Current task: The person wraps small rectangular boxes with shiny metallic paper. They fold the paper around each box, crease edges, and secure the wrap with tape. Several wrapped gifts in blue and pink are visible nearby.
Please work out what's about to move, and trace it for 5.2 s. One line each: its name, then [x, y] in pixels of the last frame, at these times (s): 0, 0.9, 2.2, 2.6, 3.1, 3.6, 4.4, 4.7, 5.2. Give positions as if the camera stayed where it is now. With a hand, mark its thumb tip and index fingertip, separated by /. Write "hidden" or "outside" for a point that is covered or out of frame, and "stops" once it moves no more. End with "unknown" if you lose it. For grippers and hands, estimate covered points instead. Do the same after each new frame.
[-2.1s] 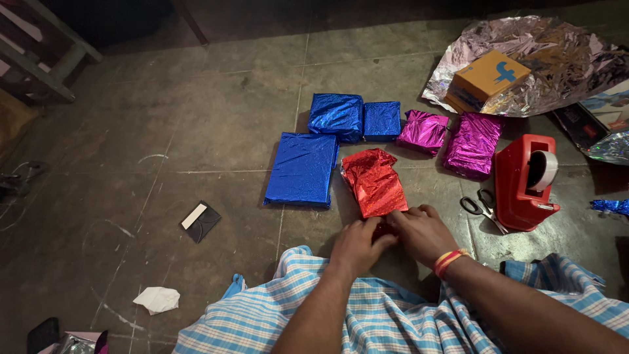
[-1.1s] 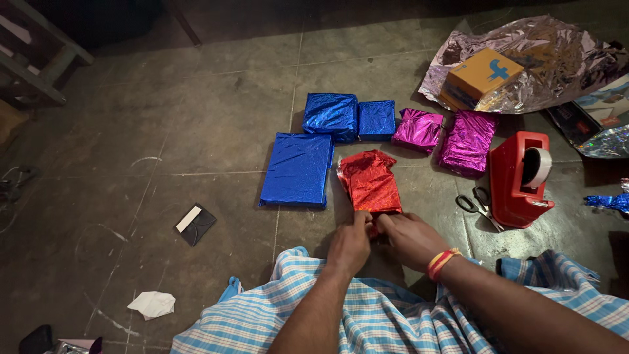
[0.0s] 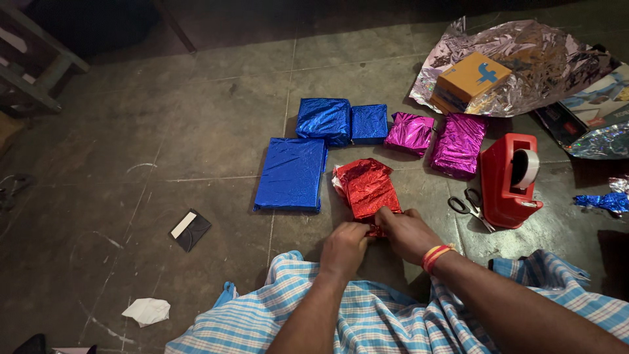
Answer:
box wrapped in red foil: [370, 196] [369, 198] [370, 207] [373, 213] [368, 211] [370, 214] [372, 203] stops
left hand: [369, 238]/[369, 227] [360, 234]/[364, 230] [373, 221]/[366, 211] [359, 219]/[359, 212] [362, 215]/[358, 209] [362, 215]/[361, 209] [369, 216]/[354, 213] [363, 212]/[361, 204] [364, 211]/[359, 209]
right hand: [386, 228]/[381, 221] [384, 237]/[376, 212] [388, 211]/[383, 206] [393, 206]/[391, 197] [385, 216]/[389, 205] [387, 211]/[386, 207] [395, 199]/[387, 192] [395, 200]/[388, 192] [392, 210]/[382, 196]

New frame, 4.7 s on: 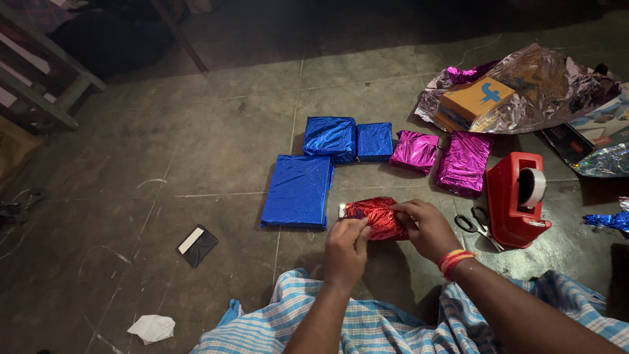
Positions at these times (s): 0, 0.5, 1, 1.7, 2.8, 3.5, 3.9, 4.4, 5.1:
left hand: [368, 227]/[367, 219] [370, 226]/[364, 225] [376, 232]/[371, 228] [372, 237]/[372, 228] [373, 250]/[346, 221] [365, 242]/[336, 221] [370, 241]/[337, 234] [379, 256]/[377, 233] [360, 256]/[353, 244]
right hand: [401, 216]/[393, 208] [398, 225]/[387, 212] [393, 224]/[385, 215] [390, 238]/[386, 230] [390, 239]/[406, 220] [398, 253]/[401, 228] [397, 250]/[401, 235] [386, 231]/[380, 200] [381, 243]/[362, 240]

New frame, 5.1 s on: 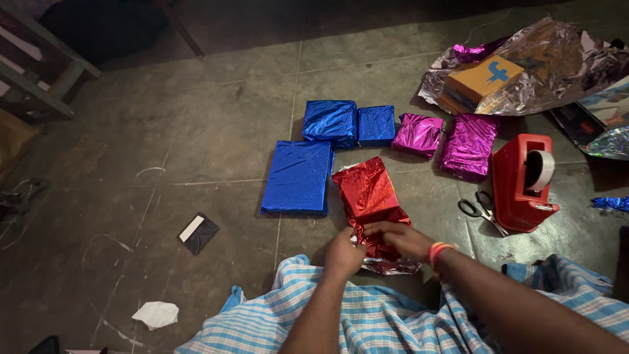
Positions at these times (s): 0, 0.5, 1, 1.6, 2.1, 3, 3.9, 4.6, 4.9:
box wrapped in red foil: [374, 205] [375, 211] [382, 236] [383, 246] [376, 241] [380, 238] [380, 241] [384, 246] [381, 246]
left hand: [363, 245]/[356, 232] [355, 213]/[337, 207] [373, 227]/[346, 210] [371, 216]/[362, 204] [367, 211]/[366, 209] [381, 222]/[370, 208] [366, 224]/[357, 204] [382, 218]/[363, 196] [369, 220]/[361, 201]
right hand: [384, 232]/[365, 229] [389, 206]/[399, 186] [401, 221]/[404, 207] [388, 220]/[384, 201] [390, 212]/[387, 209] [386, 213]/[395, 210] [388, 213]/[391, 206] [406, 189]/[392, 181] [399, 185]/[387, 181]

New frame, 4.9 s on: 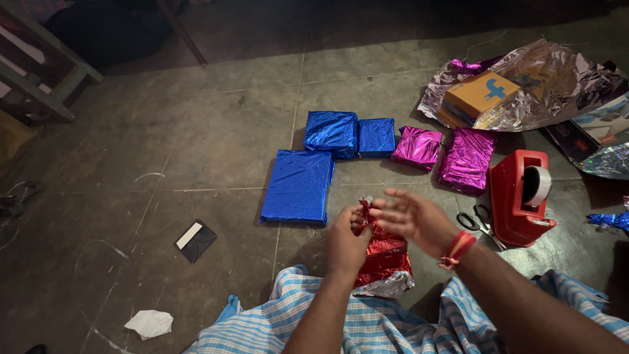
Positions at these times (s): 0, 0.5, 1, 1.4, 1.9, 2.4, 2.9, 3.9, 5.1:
left hand: [372, 226]/[364, 207] [371, 228]/[366, 212] [375, 229]/[345, 201] [377, 231]/[353, 206] [363, 223]/[355, 220] [364, 225]/[360, 220] [382, 232]/[376, 224] [373, 230]/[346, 213] [380, 250]/[372, 233]
right hand: [402, 191]/[390, 187] [371, 231]/[382, 198] [377, 223]/[376, 208] [391, 216]/[390, 194] [384, 228]/[388, 209] [381, 225]/[381, 212] [388, 222]/[387, 207] [387, 237]/[386, 232] [394, 231]/[396, 223]

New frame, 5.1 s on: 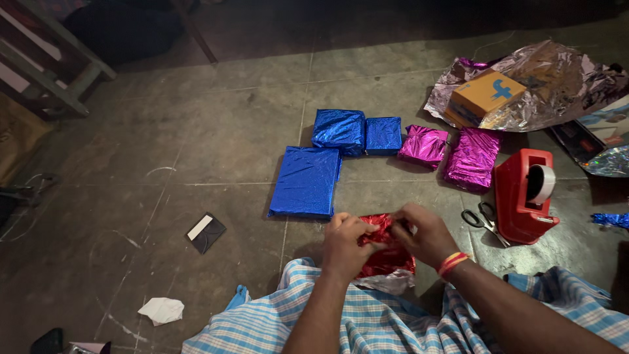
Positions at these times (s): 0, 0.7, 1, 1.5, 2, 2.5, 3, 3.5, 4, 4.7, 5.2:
box wrapped in red foil: [384, 251] [386, 254] [386, 254] [388, 252] [388, 252] [390, 248] [368, 225] [369, 225] [368, 223] [379, 231] [381, 228]
piece of clear tape: hidden hidden hidden hidden hidden hidden hidden hidden [537, 222] [403, 208] [397, 208]
left hand: [381, 246]/[374, 229] [382, 246]/[373, 217] [384, 247]/[377, 207] [387, 244]/[379, 228] [388, 245]/[378, 230] [387, 243]/[387, 231] [361, 228]/[365, 223] [360, 231]/[371, 219] [360, 229]/[370, 218] [373, 229]/[381, 221] [384, 229]/[381, 216]
right hand: [395, 228]/[397, 220] [383, 236]/[382, 223] [392, 226]/[391, 220] [398, 240]/[395, 233] [398, 234]/[397, 224] [406, 236]/[407, 231] [524, 202]/[543, 209] [537, 212]/[542, 212] [530, 232]/[534, 237] [408, 217]/[401, 207] [399, 220]/[401, 200]

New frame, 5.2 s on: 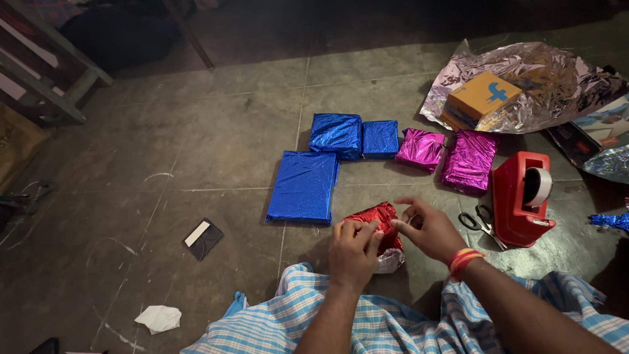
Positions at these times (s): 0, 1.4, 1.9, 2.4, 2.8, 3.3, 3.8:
box wrapped in red foil: [378, 233] [377, 237] [368, 240] [367, 242] [369, 241] [373, 238] [376, 236]
piece of clear tape: [394, 212] [389, 218] [375, 226] hidden hidden hidden hidden
left hand: [382, 234]/[378, 221] [377, 240]/[377, 237] [375, 248]/[372, 248] [382, 250]/[355, 225] [374, 248]/[369, 228] [377, 250]/[369, 226] [383, 249]/[370, 226]
right hand: [396, 224]/[398, 205] [392, 222]/[392, 212] [378, 231]/[372, 220] [369, 232]/[378, 216] [372, 234]/[391, 239] [382, 239]/[410, 238] [389, 249]/[406, 238]

